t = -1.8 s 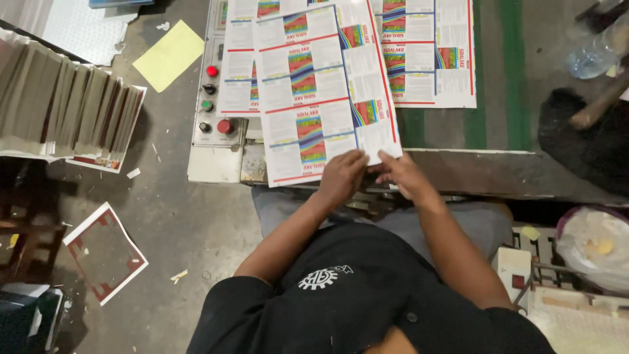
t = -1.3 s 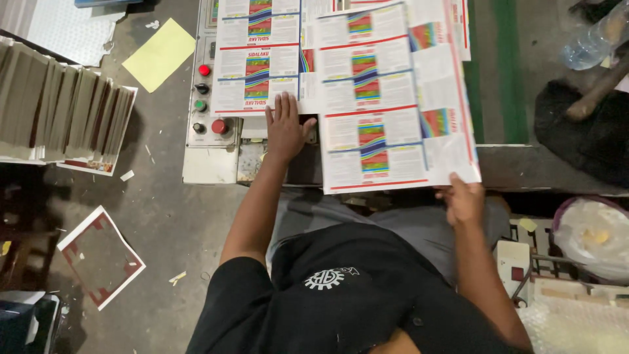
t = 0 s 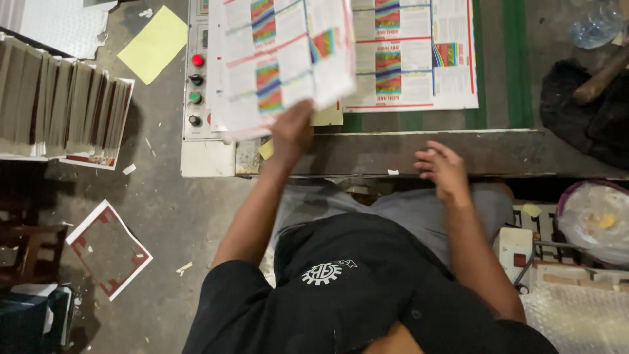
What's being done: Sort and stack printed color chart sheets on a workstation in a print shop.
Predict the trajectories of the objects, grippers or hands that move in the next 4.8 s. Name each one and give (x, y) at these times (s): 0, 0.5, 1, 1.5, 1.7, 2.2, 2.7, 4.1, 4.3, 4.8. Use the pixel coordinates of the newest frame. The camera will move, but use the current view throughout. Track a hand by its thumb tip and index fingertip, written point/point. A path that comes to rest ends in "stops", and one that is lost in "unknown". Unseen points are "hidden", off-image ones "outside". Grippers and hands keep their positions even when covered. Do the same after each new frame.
printed label sheet: (283, 51) (353, 89) (440, 101) (421, 87) (417, 71) (454, 38) (454, 38) hidden hidden hidden
printed label sheet: hidden (245, 66) (284, 63) (287, 69) (287, 67) (341, 82) (407, 96) (446, 46) stops
printed label sheet: hidden hidden hidden hidden hidden (258, 50) (258, 50) (324, 82) (345, 89) (415, 104)
left hand: (304, 117)/(310, 104) (347, 147)/(348, 139) (297, 118)/(298, 109) (298, 115)/(296, 113) (296, 116)/(295, 112) (377, 168)/(381, 154) (311, 116)/(292, 89) (371, 165)/(374, 151) (386, 173)/(387, 161) (311, 122)/(289, 93)
right hand: (432, 152)/(429, 143) (419, 160)/(415, 154) (490, 185)/(490, 178) (457, 156)/(455, 150) (455, 138)/(451, 136) (397, 166)/(391, 158) (469, 178)/(466, 171) (406, 168)/(402, 158) (410, 164)/(403, 161) (480, 184)/(476, 178)

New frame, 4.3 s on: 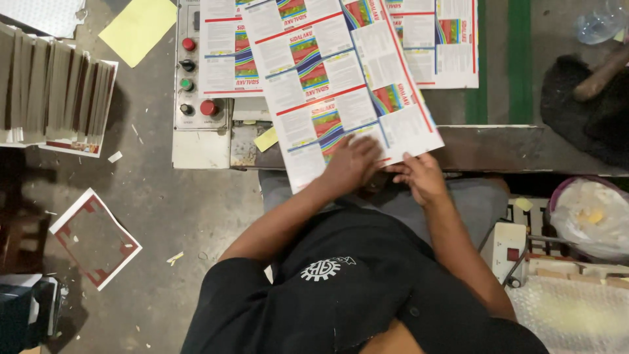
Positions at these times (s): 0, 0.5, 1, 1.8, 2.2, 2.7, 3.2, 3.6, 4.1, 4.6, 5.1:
printed label sheet: (336, 81) (409, 95) (424, 100) (432, 48) (432, 48) (432, 48) hidden hidden hidden hidden hidden
printed label sheet: (228, 47) (228, 47) (276, 57) (313, 79) (351, 96) (419, 103) (421, 94) (414, 63) (450, 53) hidden hidden
printed label sheet: hidden hidden hidden (224, 54) (224, 54) (271, 54) (280, 63) (280, 62) (354, 85) (417, 102) (428, 107)
printed label sheet: hidden hidden hidden hidden hidden hidden hidden (269, 41) (269, 41) (269, 41) (282, 60)
left hand: (379, 165)/(380, 153) (302, 113)/(279, 82) (292, 99)/(288, 99) (356, 151)/(356, 142) (348, 136)/(348, 125) (293, 109)/(282, 87) (296, 102)/(293, 102) (300, 115)/(300, 108) (386, 175)/(389, 160) (307, 100)/(284, 71) (289, 96)/(288, 95)
right hand: (403, 155)/(396, 152) (472, 174)/(469, 169) (477, 181)/(473, 176) (417, 158)/(416, 147) (425, 161)/(420, 157) (478, 184)/(475, 180) (465, 174)/(463, 169) (456, 138)/(452, 133) (405, 161)/(398, 159) (465, 180)/(462, 174) (474, 183)/(470, 179)

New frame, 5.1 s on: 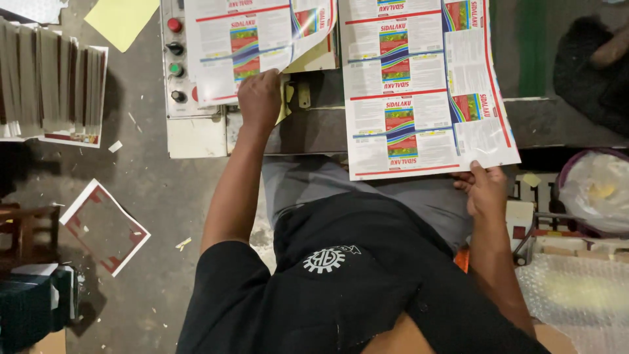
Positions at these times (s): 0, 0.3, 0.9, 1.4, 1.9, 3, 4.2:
printed label sheet: (425, 84) (412, 55) (430, 14) (430, 14) hidden hidden hidden
printed label sheet: (260, 37) (257, 39) (314, 64) (377, 73) (430, 75) (429, 21) hidden
printed label sheet: hidden hidden (196, 37) (196, 37) (243, 36) (299, 71) (426, 80)
printed label sheet: hidden hidden hidden hidden hidden (201, 39) (255, 38)
left hand: (278, 76)/(277, 75) (284, 82)/(282, 81) (367, 149)/(371, 136) (301, 79)/(286, 55) (280, 78)/(276, 73) (373, 149)/(371, 142) (275, 78)/(275, 78)
right hand: (475, 161)/(471, 157) (457, 124)/(455, 117) (398, 145)/(392, 134) (452, 148)/(447, 144) (482, 165)/(478, 160) (397, 146)/(390, 134) (483, 165)/(481, 160)

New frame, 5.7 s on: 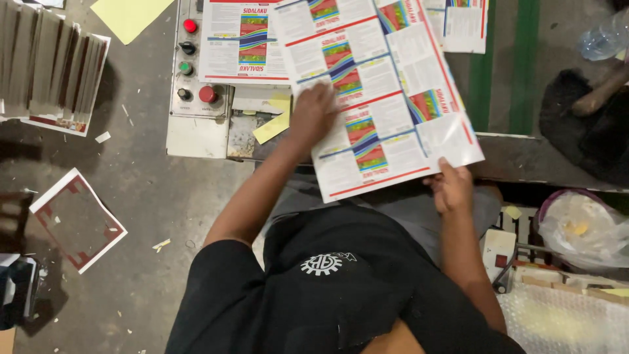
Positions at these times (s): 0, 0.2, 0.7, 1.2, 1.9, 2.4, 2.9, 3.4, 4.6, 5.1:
printed label sheet: (371, 90) (404, 97) (431, 99) (423, 49) outside hidden hidden hidden hidden hidden
printed label sheet: (241, 37) (241, 37) (278, 40) (281, 30) (353, 76) (440, 88) (440, 85) (438, 55) hidden hidden
printed label sheet: hidden hidden hidden hidden (246, 8) (303, 17) (320, 26) (322, 28) (489, 98) (480, 81)
left hand: (336, 112)/(333, 89) (312, 98)/(292, 70) (289, 92)/(289, 85) (287, 96)/(287, 98) (379, 164)/(382, 151) (325, 99)/(302, 67) (310, 98)/(312, 93) (301, 95)/(304, 92) (314, 110)/(314, 99) (316, 110)/(311, 108)
right hand: (441, 160)/(436, 155) (466, 172)/(464, 166) (473, 180)/(474, 172) (456, 113)/(455, 108) (399, 151)/(392, 147) (467, 171)/(463, 166) (463, 157)/(459, 152) (457, 141)/(462, 132) (474, 175)/(473, 169) (454, 148)/(454, 139)

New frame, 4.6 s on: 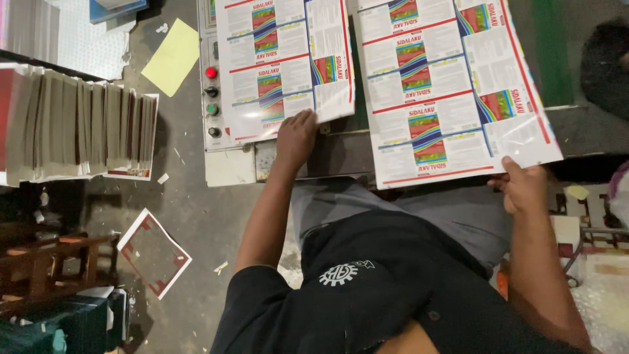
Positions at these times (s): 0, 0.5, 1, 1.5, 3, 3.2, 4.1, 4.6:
printed label sheet: (452, 87) (434, 73) (428, 18) (428, 18) hidden hidden hidden hidden
printed label sheet: (287, 57) (288, 65) (266, 49) (351, 71) (431, 28) (431, 28) hidden hidden
printed label sheet: hidden hidden (322, 86) (322, 86) (296, 67) (324, 78) (447, 78) (423, 55)
printed label sheet: hidden hidden hidden hidden (223, 64) (223, 64) (275, 54) (275, 63)
left hand: (316, 125)/(314, 115) (316, 125)/(312, 124) (274, 104)/(275, 98) (386, 156)/(385, 142) (345, 133)/(343, 125) (382, 152)/(382, 141) (301, 115)/(301, 104) (308, 117)/(306, 115)
right hand: (504, 158)/(503, 152) (476, 133)/(476, 124) (454, 122)/(461, 111) (415, 139)/(408, 135) (441, 140)/(439, 129) (409, 148)/(404, 141) (513, 155)/(511, 148) (475, 121)/(473, 114)

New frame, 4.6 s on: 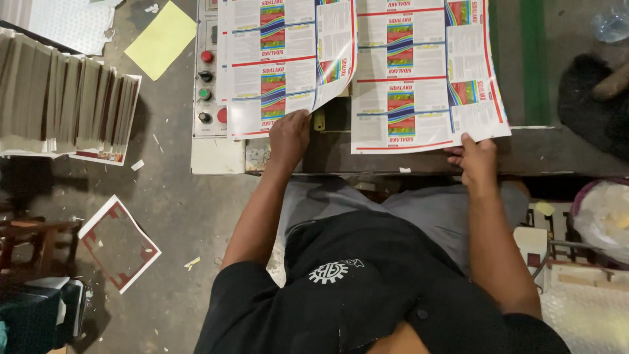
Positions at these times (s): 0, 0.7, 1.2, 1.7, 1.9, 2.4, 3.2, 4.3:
printed label sheet: (428, 69) (451, 31) (451, 31) hidden hidden hidden hidden hidden
printed label sheet: (290, 57) (341, 88) (396, 92) (435, 93) (437, 91) (424, 60) outside hidden
printed label sheet: hidden (244, 52) (244, 52) (280, 47) (283, 49) (281, 52) (272, 23) (430, 50)
printed label sheet: hidden hidden hidden hidden hidden hidden (330, 90) (280, 43)
left hand: (308, 116)/(307, 114) (390, 174)/(389, 161) (323, 118)/(306, 94) (314, 117)/(298, 90) (306, 112)/(299, 97) (302, 113)/(301, 114) (295, 98)/(295, 89) (307, 115)/(306, 105)
right hand: (464, 137)/(462, 130) (403, 160)/(396, 161) (469, 162)/(465, 158) (491, 173)/(486, 168) (489, 171)/(486, 166) (465, 124)/(462, 118) (420, 110)/(420, 100) (468, 130)/(463, 126)

